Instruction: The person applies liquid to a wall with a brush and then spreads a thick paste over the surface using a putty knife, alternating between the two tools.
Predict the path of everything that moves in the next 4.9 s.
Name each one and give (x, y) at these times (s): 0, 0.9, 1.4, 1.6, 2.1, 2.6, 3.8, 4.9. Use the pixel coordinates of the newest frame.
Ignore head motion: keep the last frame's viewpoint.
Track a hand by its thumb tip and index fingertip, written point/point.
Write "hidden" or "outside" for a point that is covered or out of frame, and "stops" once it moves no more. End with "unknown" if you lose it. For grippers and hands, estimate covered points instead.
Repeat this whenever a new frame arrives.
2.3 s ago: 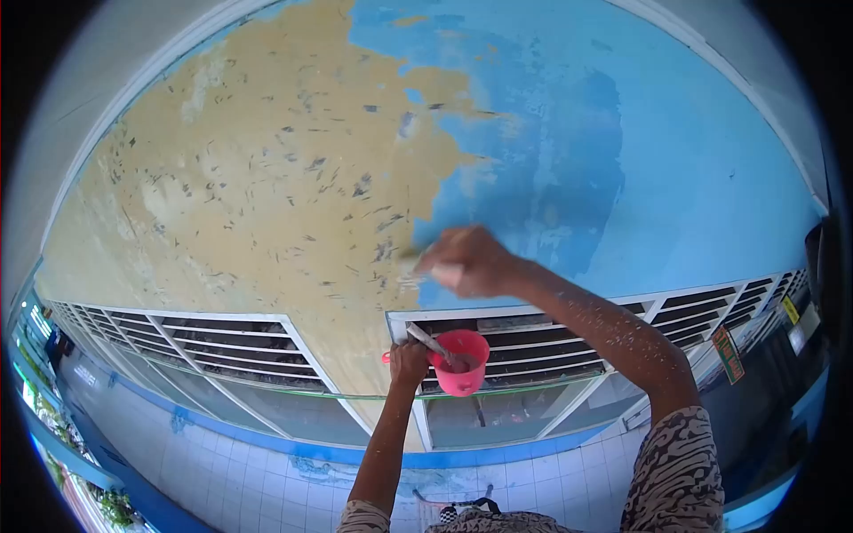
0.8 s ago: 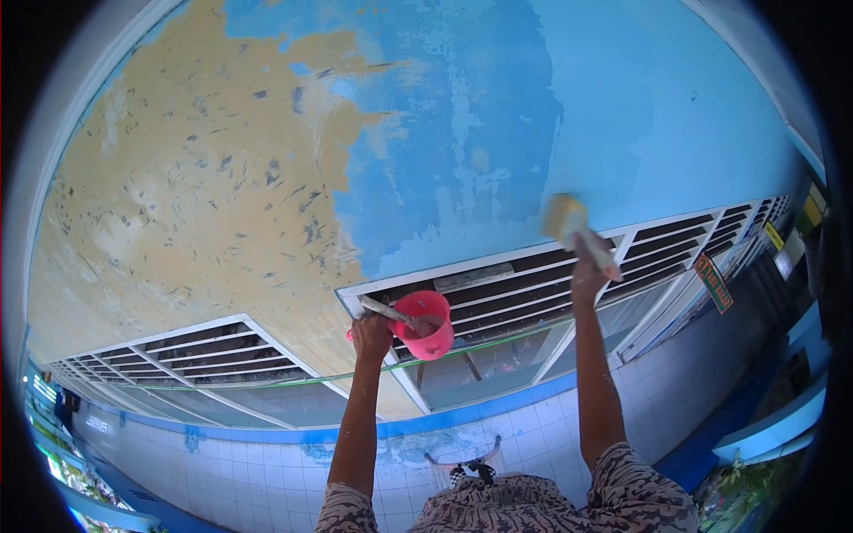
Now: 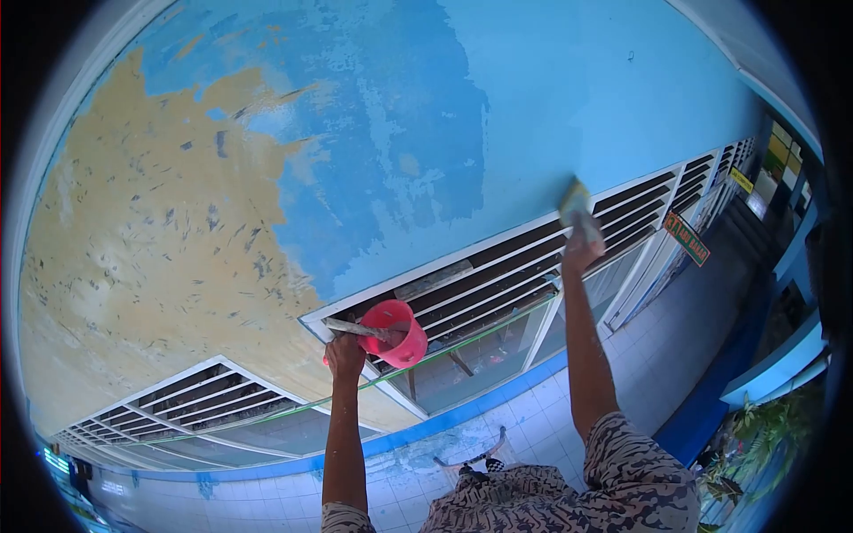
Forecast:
wide wooden-handled paintbrush: (580, 213) (414, 219) (313, 263) (313, 91) (316, 302) (371, 297) (389, 332) (389, 334)
wide rectangular putty knife: (433, 281) (433, 281) (433, 281) (433, 281) (433, 281) (433, 281) (429, 282) (472, 172)
left hand: (359, 339)/(354, 320) (359, 343)/(354, 332) (361, 345)/(357, 339) (361, 344)/(359, 345) (362, 343)/(360, 344) stops
right hand: (573, 216)/(578, 213) (420, 230)/(419, 224) (335, 292)/(321, 293) (313, 103)/(312, 85) (334, 318)/(319, 314) (380, 316)/(365, 315) (442, 296)/(427, 274) (468, 195)/(420, 158)

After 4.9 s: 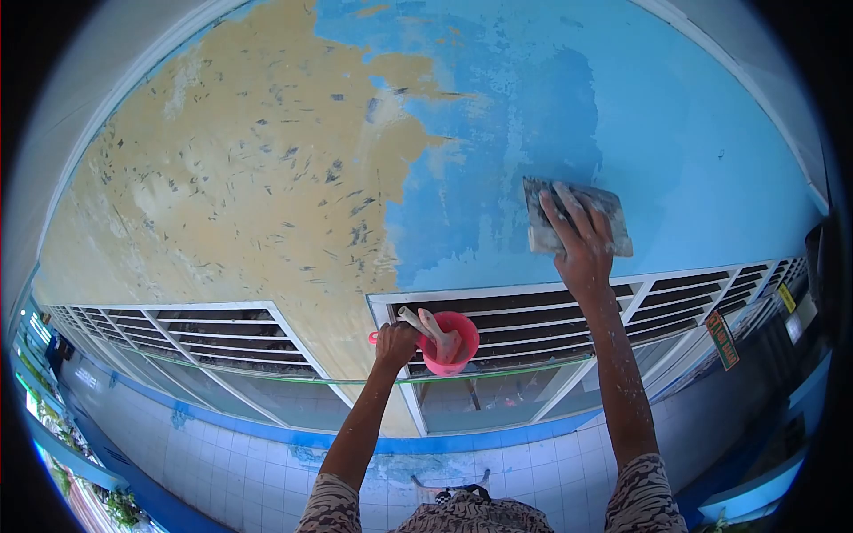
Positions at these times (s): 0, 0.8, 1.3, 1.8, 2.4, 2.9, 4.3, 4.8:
wide rectangular putty knife: (576, 219) (539, 199) (528, 157) (524, 143) (525, 135) (530, 157) (533, 129) (517, 156)
right hand: (569, 236)/(546, 192) (523, 215)/(506, 183) (515, 178)/(497, 139) (508, 164)/(491, 122) (511, 151)/(493, 114) (519, 175)/(502, 135) (514, 144)/(502, 106) (501, 173)/(483, 133)

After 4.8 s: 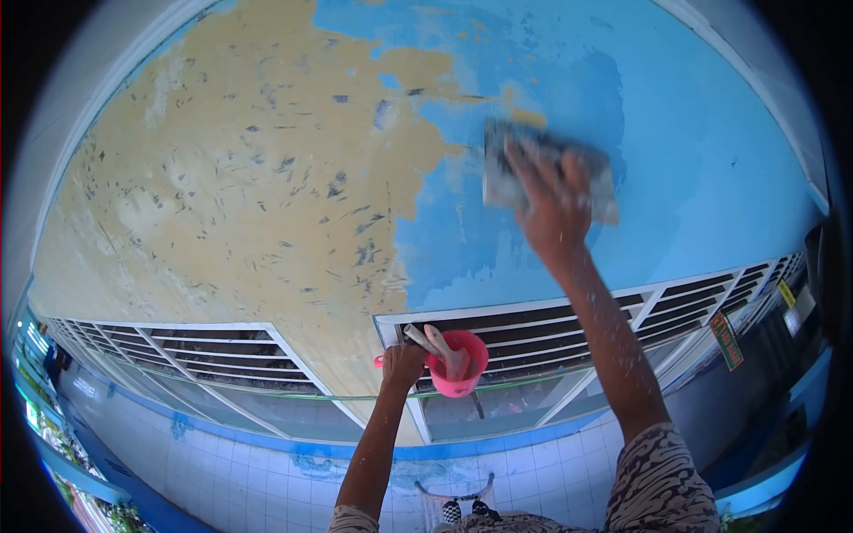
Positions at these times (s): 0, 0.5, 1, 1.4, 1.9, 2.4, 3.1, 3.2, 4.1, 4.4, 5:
wide rectangular putty knife: (549, 172) (543, 204) (528, 151) (527, 147) (525, 160) (521, 165) (537, 186) (547, 213) (581, 184) (582, 207) (592, 122)
right hand: (526, 187)/(510, 144) (519, 223)/(505, 177) (506, 168)/(494, 126) (504, 156)/(485, 110) (504, 173)/(490, 132) (503, 176)/(486, 142) (516, 201)/(503, 170) (528, 212)/(516, 181) (555, 197)/(556, 154) (555, 217)/(555, 181) (568, 137)/(566, 90)

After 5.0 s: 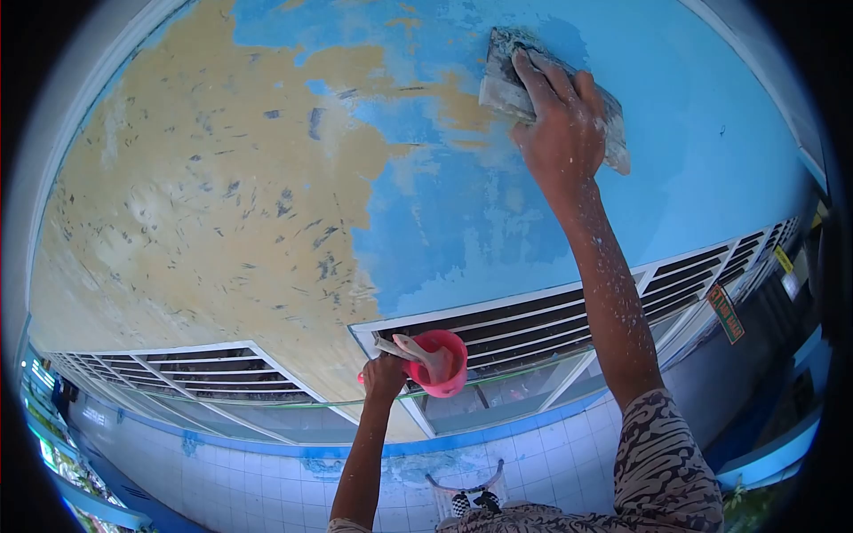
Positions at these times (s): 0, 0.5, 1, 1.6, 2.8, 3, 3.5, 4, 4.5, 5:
pink plastic dipper with small tool: (439, 364) (438, 363) (440, 362) (440, 363) (437, 362) (437, 363) (426, 405) (432, 451) (434, 436) (435, 433)
wide wooden-handled paintbrush: (429, 358) (429, 358) (430, 357) (430, 357) (430, 358) (429, 359) (420, 404) (423, 451) (426, 439) (427, 436)
wide rectangular putty knife: (554, 99) (569, 110) (546, 159) (533, 91) (539, 160) (540, 182) (541, 436) (534, 433) (521, 359) (509, 336)
left hand: (405, 367)/(399, 358) (402, 367)/(400, 359) (404, 367)/(399, 360) (404, 365)/(397, 356) (404, 366)/(399, 357) (400, 363)/(399, 357) (392, 412)/(395, 396) (403, 465)/(401, 463) (426, 464)/(411, 454) (425, 454)/(410, 448)
right hand: (529, 118)/(519, 65) (543, 130)/(527, 80) (527, 172)/(504, 130) (510, 98)/(485, 65) (514, 179)/(508, 128) (518, 203)/(509, 155) (544, 430)/(542, 425) (533, 425)/(537, 420) (532, 348)/(535, 337) (520, 318)/(525, 311)

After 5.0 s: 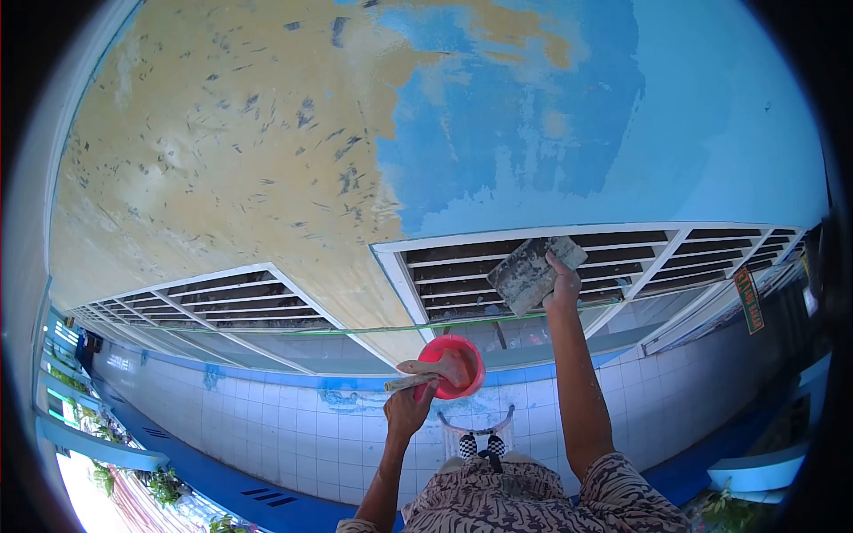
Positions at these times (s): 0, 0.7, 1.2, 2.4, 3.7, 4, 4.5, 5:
pink plastic dipper with small tool: (450, 366) (427, 343) (328, 224) (290, 168) stops
wide wooden-handled paintbrush: (441, 368) (421, 333) (320, 213) (276, 147) stops
wide rectangular putty knife: (536, 272) (553, 388) (570, 368) (598, 34) (560, 16) outside (527, 7) (516, 24)
left hand: (437, 387)/(423, 380) (401, 324)/(390, 308) (293, 191)/(278, 188) (255, 135)/(253, 127) stops
right hand: (549, 253)/(554, 247) (552, 376)/(556, 370) (577, 348)/(575, 338) (564, 59)/outside (517, 31)/outside (491, 3)/outside (477, 16)/outside (474, 41)/(439, 6)

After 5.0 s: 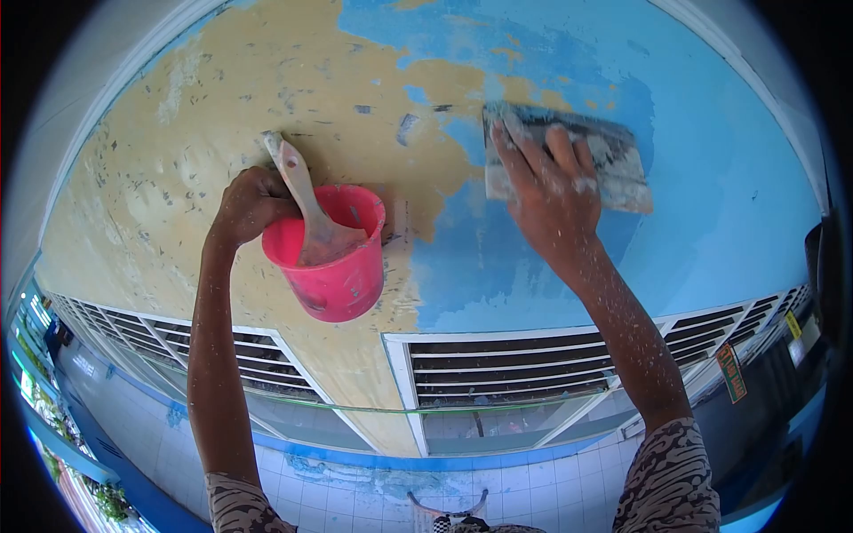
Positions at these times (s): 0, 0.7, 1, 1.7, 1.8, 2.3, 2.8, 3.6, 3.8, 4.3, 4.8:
pink plastic dipper with small tool: (328, 252) (328, 251) (329, 251) (332, 250) (333, 252) (327, 254) (344, 259) (349, 271) stops
wide wooden-handled paintbrush: (317, 225) (318, 223) (319, 224) (321, 222) (320, 222) (316, 228) (331, 239) (340, 251) stops
wide rectangular putty knife: (565, 157) (554, 154) (542, 152) (523, 152) (511, 117) (486, 146) (567, 202) (553, 190) (555, 215) (542, 193) (546, 215)
left hand: (295, 212)/(294, 203) (292, 211)/(292, 202) (295, 212)/(293, 204) (298, 210)/(292, 200) (299, 209)/(292, 199) (298, 217)/(292, 186) (302, 226)/(290, 162) (321, 236)/(302, 174) stops
right hand: (524, 165)/(506, 130) (509, 152)/(489, 116) (498, 151)/(474, 117) (471, 148)/(455, 118) (457, 120)/(441, 88) (430, 162)/(415, 132) (529, 209)/(518, 179) (519, 197)/(506, 164) (517, 217)/(507, 187) (503, 202)/(493, 170) (507, 222)/(499, 188)

